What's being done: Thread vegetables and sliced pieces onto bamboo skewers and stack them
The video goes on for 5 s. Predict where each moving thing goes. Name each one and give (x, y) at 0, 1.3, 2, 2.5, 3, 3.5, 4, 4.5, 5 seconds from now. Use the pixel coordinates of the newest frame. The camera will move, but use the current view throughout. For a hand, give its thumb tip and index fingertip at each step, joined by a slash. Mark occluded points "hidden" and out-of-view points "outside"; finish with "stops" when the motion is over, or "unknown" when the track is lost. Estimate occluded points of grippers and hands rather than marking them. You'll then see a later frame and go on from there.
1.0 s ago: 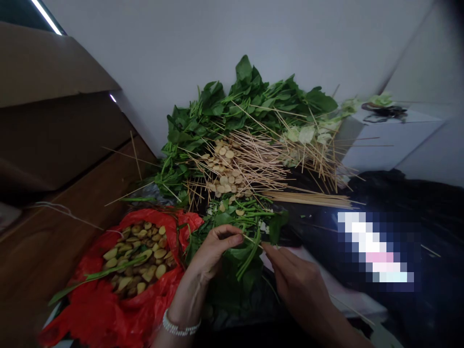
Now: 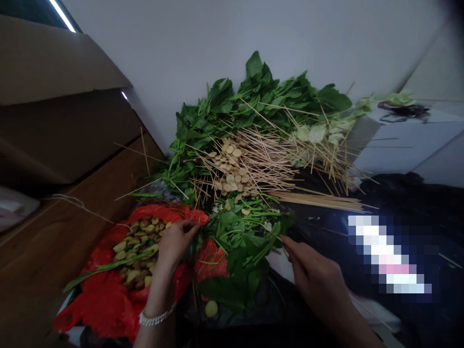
bamboo skewer: (278, 237) (260, 244) (258, 249) (315, 229) (307, 230) (275, 232) (268, 236) stops
leafy green stems: (264, 247) (249, 258) (247, 263) (298, 233) (292, 237) (261, 246) (255, 249) stops
green vegetable stem: (196, 244) (230, 246) (239, 254) (292, 226) (286, 230) hidden hidden hidden hidden
green vegetable stem: hidden hidden hidden hidden (248, 211) (240, 216) (247, 223) (248, 223) (254, 236)
left hand: (201, 224)/(199, 227) (241, 233)/(238, 229) (251, 246)/(247, 246) (244, 215)/(248, 214) (248, 216)/(250, 213) (244, 217)/(247, 211) (250, 225)/(246, 217) (248, 224)/(246, 220) (256, 230)/(255, 229)
right hand: (292, 254)/(279, 239) (278, 259)/(260, 245) (274, 263)/(256, 249) (325, 241)/(315, 230) (319, 245)/(308, 234) (288, 246)/(275, 233) (283, 250)/(268, 237) stops

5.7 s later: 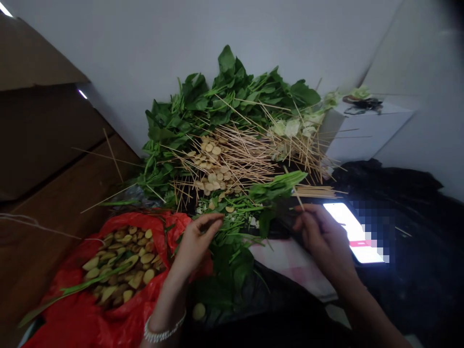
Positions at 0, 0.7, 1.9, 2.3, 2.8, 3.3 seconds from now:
bamboo skewer: (299, 200) (301, 205) (257, 234) stops
leafy green stems: (279, 190) (278, 197) (235, 245) stops
small leafy green sprig: hidden (240, 230) (217, 229) (221, 232) stops
left hand: (224, 221)/(225, 216) (244, 228)/(248, 229) (218, 219)/(217, 213) (223, 222)/(222, 217) stops
right hand: (303, 214)/(296, 209) (304, 215)/(296, 214) (271, 243)/(258, 238) (270, 244)/(256, 239) stops

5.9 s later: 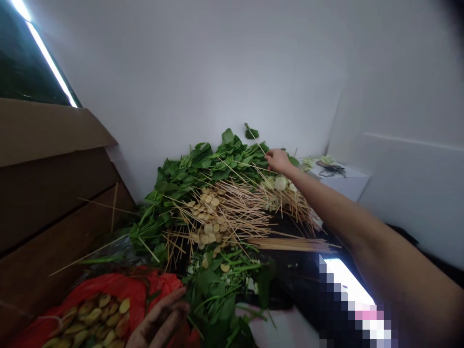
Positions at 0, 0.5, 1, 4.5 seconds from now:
right hand: (262, 156)/(264, 158) (301, 232)/(301, 231) (292, 244)/(290, 235) unknown

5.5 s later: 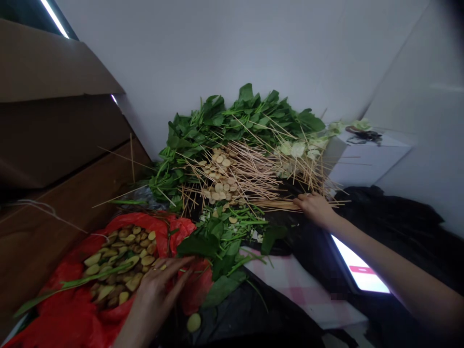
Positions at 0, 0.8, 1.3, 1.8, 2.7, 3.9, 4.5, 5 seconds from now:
bamboo skewer: hidden (252, 218) (246, 234) (244, 242) (241, 248) (239, 261) (282, 230) (260, 244)
dark green leaf with stem: hidden (211, 246) (202, 244) (196, 251) (197, 259) (210, 267) (266, 240) (246, 258)
broad green leaf with stem: hidden hidden hidden hidden hidden hidden (218, 251) (201, 246)
left hand: (190, 272)/(194, 260) (208, 252)/(211, 252) (205, 230)/(206, 226) (193, 229)/(208, 224) (202, 234)/(203, 229) (217, 246)/(216, 249) (219, 247)/(227, 244) (198, 229)/(198, 220)
right hand: (300, 205)/(296, 205) (261, 222)/(251, 218) (260, 244)/(246, 237) (259, 253)/(244, 243) (257, 257)/(241, 250) (257, 274)/(237, 260) (291, 244)/(280, 234) (276, 259)/(261, 247)

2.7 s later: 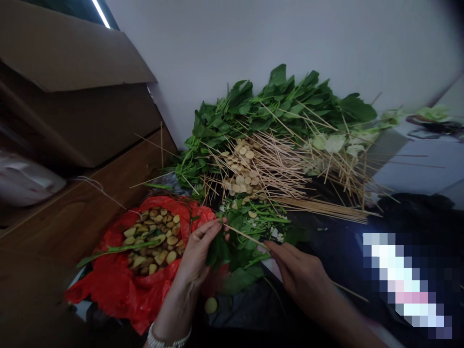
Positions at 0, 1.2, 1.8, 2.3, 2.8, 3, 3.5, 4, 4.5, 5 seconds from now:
bamboo skewer: (262, 245) (259, 256) (311, 232) (283, 244) (265, 254) (265, 254) (261, 254) (262, 259) (262, 260) (263, 263)
dark green leaf with stem: (218, 248) (230, 258) (291, 240) (267, 256) (252, 264) (251, 264) (249, 265) (249, 268) stops
broad green leaf with stem: hidden hidden (238, 242) (222, 235) (227, 244) (227, 245) (230, 246) (231, 248) (234, 252) (236, 256)
left hand: (224, 224)/(224, 219) (238, 238)/(236, 241) (238, 238)/(246, 237) (220, 219)/(220, 210) (227, 226)/(228, 222) (227, 227)/(229, 223) (230, 229)/(228, 227) (230, 231)/(227, 228) (234, 236)/(231, 235) (236, 237)/(233, 237)
right hand: (279, 256)/(262, 246) (278, 274)/(257, 255) (321, 250)/(308, 236) (302, 263)/(285, 247) (284, 268)/(267, 254) (285, 270)/(267, 254) (284, 274)/(266, 256) (282, 277)/(263, 262) (282, 277)/(263, 264) (277, 277)/(260, 269)

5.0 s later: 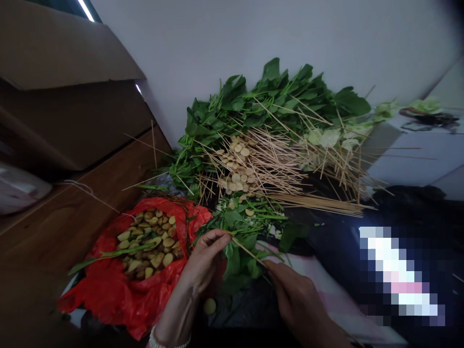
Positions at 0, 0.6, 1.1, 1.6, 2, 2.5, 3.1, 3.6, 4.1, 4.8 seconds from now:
bamboo skewer: (261, 262) (294, 237) (318, 239) (307, 242) (279, 255) (280, 254) (279, 255) (273, 253) (270, 255) (317, 236)
dark green leaf with stem: (250, 269) (282, 245) (304, 243) (295, 247) (266, 262) (266, 263) (265, 263) (262, 265) (260, 265) (303, 244)
broad green leaf with stem: (233, 256) (262, 236) (287, 232) (278, 237) (250, 254) (250, 253) (249, 253) (248, 254) (247, 262) (286, 232)
thin green sprig: hidden hidden (249, 224) (243, 220) (238, 228) (238, 225) (239, 227) (241, 229) (250, 242) (289, 218)
left hand: (232, 237)/(230, 237) (243, 230)/(248, 229) (253, 231)/(255, 232) (247, 223)/(252, 218) (242, 226)/(244, 221) (242, 225)/(241, 219) (242, 227)/(243, 221) (242, 230)/(243, 228) (250, 239)/(251, 243) (252, 225)/(255, 226)
right hand: (275, 276)/(258, 268) (306, 256)/(293, 243) (327, 256)/(317, 243) (316, 260)/(306, 247) (293, 268)/(277, 255) (294, 269)/(279, 256) (294, 270)/(276, 255) (293, 273)/(275, 259) (287, 271)/(268, 257) (326, 253)/(316, 244)

